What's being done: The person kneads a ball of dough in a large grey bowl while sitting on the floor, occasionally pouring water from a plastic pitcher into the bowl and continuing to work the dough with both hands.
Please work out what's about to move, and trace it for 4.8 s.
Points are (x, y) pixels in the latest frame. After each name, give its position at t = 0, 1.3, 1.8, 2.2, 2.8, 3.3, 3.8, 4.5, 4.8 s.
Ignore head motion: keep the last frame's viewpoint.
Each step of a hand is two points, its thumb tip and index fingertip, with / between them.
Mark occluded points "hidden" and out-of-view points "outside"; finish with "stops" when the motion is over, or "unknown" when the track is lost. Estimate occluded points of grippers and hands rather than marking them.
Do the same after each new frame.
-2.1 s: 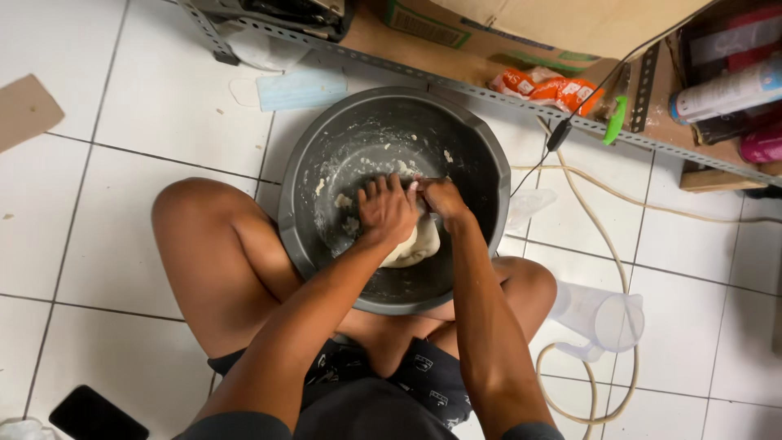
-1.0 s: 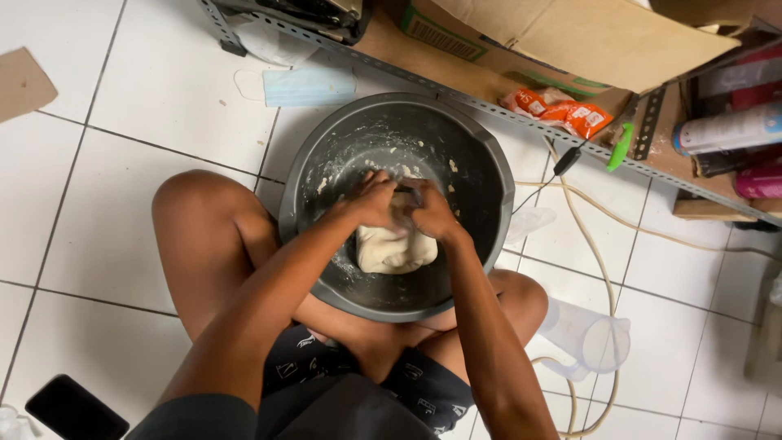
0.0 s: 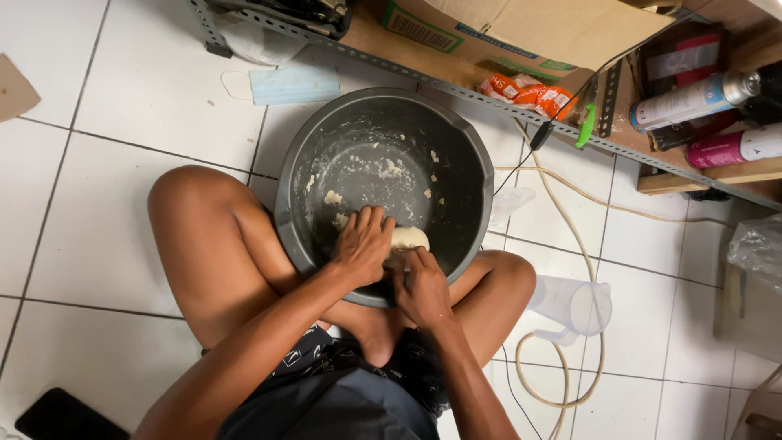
ball of pale dough: (401, 243) (396, 246) (385, 256) (382, 244) (389, 242) (395, 227) (382, 220) (383, 201) (401, 191)
left hand: (377, 257)/(387, 224) (385, 258)/(393, 216) (403, 278)/(398, 224) (402, 244)/(390, 219) (380, 232)/(384, 204) (380, 272)/(397, 194) (379, 242)/(392, 196) (380, 217)/(395, 183) (388, 210)/(396, 165)
right hand: (394, 269)/(400, 265) (400, 223)/(406, 231) (395, 227)/(398, 226) (400, 214)/(402, 223) (396, 198)/(417, 198) (418, 251)/(418, 217) (394, 241)/(411, 193) (397, 239)/(419, 185) (404, 215)/(402, 178)

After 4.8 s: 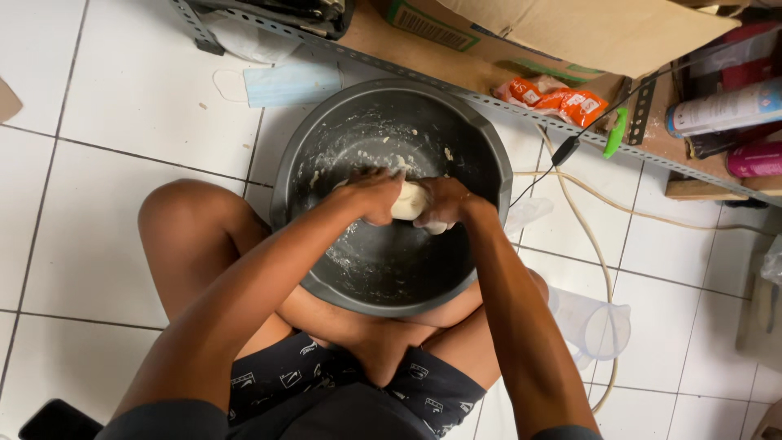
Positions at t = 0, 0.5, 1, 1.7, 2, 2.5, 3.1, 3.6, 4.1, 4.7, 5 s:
ball of pale dough: (406, 202) (398, 182) (386, 180) (395, 194) (397, 192) (373, 174) (392, 173) (405, 199) (387, 198) (383, 207) (388, 207)
left hand: (392, 222)/(402, 172) (404, 226)/(403, 156) (403, 195)/(404, 152) (372, 226)/(391, 160) (370, 218)/(390, 157) (346, 210)/(358, 157) (395, 214)/(373, 172) (428, 178)/(406, 168) (428, 191)/(426, 167) (421, 218)/(428, 177) (387, 210)/(404, 160)
right hand: (408, 230)/(408, 187) (406, 166)/(412, 166) (423, 146)/(422, 161) (426, 219)/(438, 178) (393, 221)/(424, 193) (392, 151)/(405, 164) (414, 168)/(414, 157) (440, 171)/(421, 174) (441, 160)/(438, 184) (423, 176)/(417, 185) (413, 203)/(410, 168)

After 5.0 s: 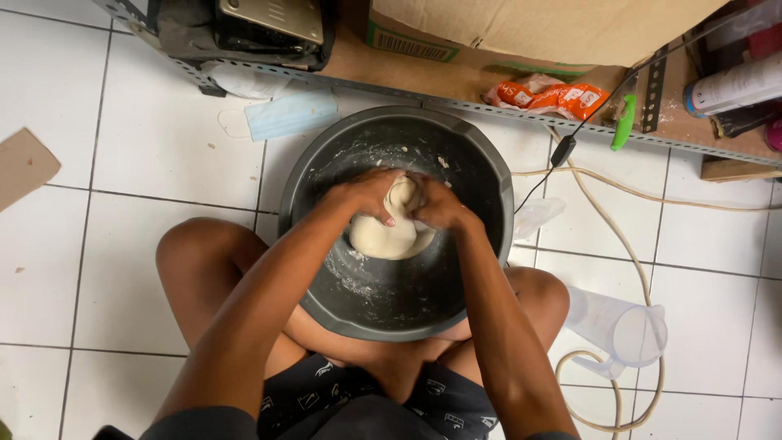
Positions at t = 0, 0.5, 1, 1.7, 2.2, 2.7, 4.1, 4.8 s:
ball of pale dough: (391, 225) (387, 243) (398, 250) (382, 243) (383, 252) (383, 268) (393, 254) (380, 258)
left hand: (390, 228)/(403, 176) (384, 228)/(399, 207) (400, 210)/(387, 213) (397, 208)/(391, 204) (393, 211)/(392, 202) (381, 298)/(387, 278) (394, 288)/(367, 224) (376, 249)/(368, 233)
right hand: (414, 219)/(408, 184) (404, 245)/(402, 209) (389, 288)/(386, 259) (405, 185)/(400, 204) (393, 200)/(398, 217) (392, 283)/(401, 287) (413, 233)/(428, 226) (395, 252)/(405, 272)

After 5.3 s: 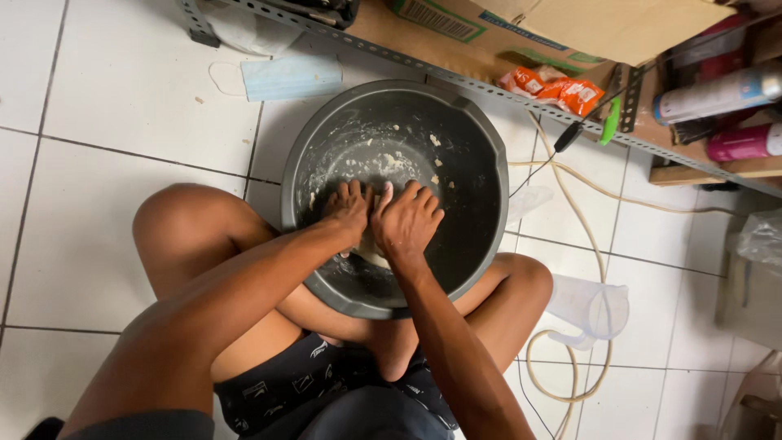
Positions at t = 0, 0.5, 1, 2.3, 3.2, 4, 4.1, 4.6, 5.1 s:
ball of pale dough: (373, 237) (381, 226) (384, 233) (399, 238) (402, 257) (390, 251) (393, 255) (398, 276) (379, 272)
left hand: (350, 233)/(355, 199) (350, 239)/(359, 200) (375, 188)/(344, 185) (422, 190)/(422, 190) (388, 267)/(398, 233) (404, 229)/(394, 228) (410, 231)/(397, 227) (408, 300)/(400, 257) (418, 303)/(392, 246)
right hand: (387, 187)/(408, 193) (406, 180)/(410, 184) (388, 180)/(403, 181) (444, 203)/(442, 209) (411, 281)/(407, 270) (413, 175)/(408, 200) (412, 176)/(403, 202) (417, 241)/(408, 266) (391, 239)/(398, 258)

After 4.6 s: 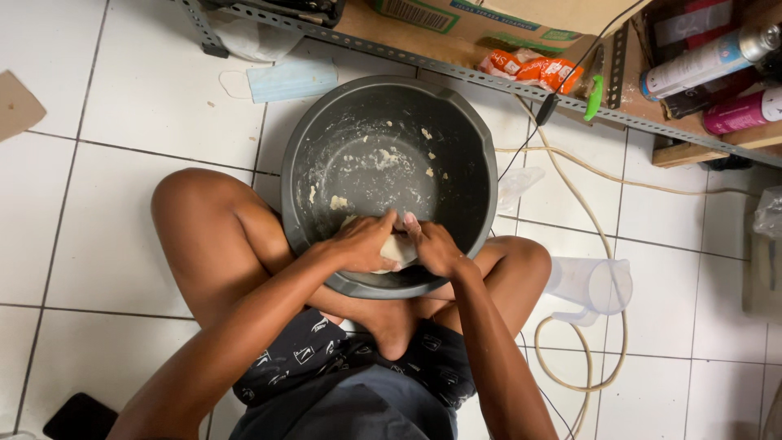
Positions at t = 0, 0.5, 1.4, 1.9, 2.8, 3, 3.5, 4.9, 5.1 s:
ball of pale dough: (391, 248) (375, 249) (370, 222) (382, 223) (384, 172) (388, 173) (385, 166) (389, 188) (390, 185)
left hand: (401, 269)/(393, 230) (410, 273)/(388, 225) (402, 267)/(396, 215) (372, 242)/(383, 215) (381, 203)/(384, 162) (395, 217)/(399, 139) (405, 187)/(394, 140) (401, 208)/(394, 165) (409, 203)/(396, 161)
right hand: (406, 212)/(403, 242) (386, 218)/(395, 238) (416, 211)/(410, 207) (388, 266)/(399, 201) (387, 179)/(403, 148) (403, 149)/(406, 154) (408, 129)/(414, 151) (402, 152)/(408, 179) (409, 153)/(413, 178)

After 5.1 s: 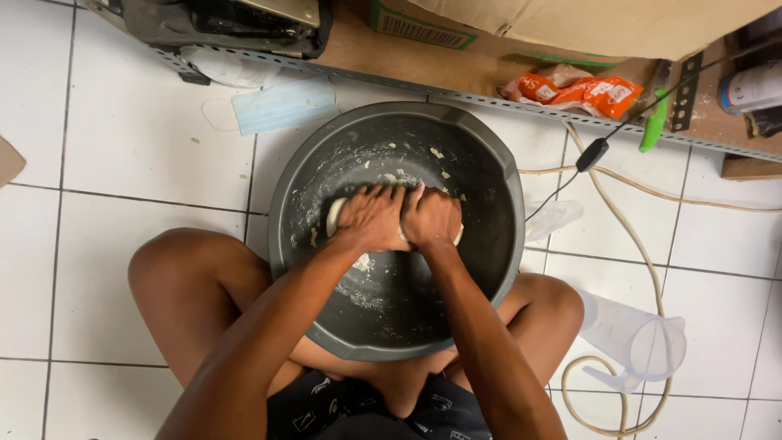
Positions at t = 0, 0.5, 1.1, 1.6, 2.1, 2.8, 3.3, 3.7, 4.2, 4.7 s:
ball of pale dough: (395, 221) (393, 235) (389, 235) (387, 226) (399, 244) (391, 236) (393, 240) (388, 238) (391, 236) (395, 235)
clear plastic pitcher: (635, 337) (635, 337) (635, 337) (635, 337) (635, 337) (635, 337) (668, 330) (517, 291) (480, 273) (475, 267)
left hand: (416, 243)/(402, 194) (408, 269)/(402, 212) (393, 264)/(387, 216) (390, 254)/(386, 201) (401, 245)/(385, 215) (397, 240)/(378, 205) (368, 247)/(380, 210) (371, 237)/(378, 203) (384, 232)/(385, 204) (385, 228)/(385, 204)
right hand: (416, 185)/(422, 209) (405, 242)/(423, 221) (395, 257)/(422, 225) (398, 236)/(427, 213) (522, 256)/(507, 260) (629, 365)/(600, 358) (689, 406)/(671, 405) (546, 334)/(561, 358) (489, 293)/(522, 325) (474, 279)/(507, 299)

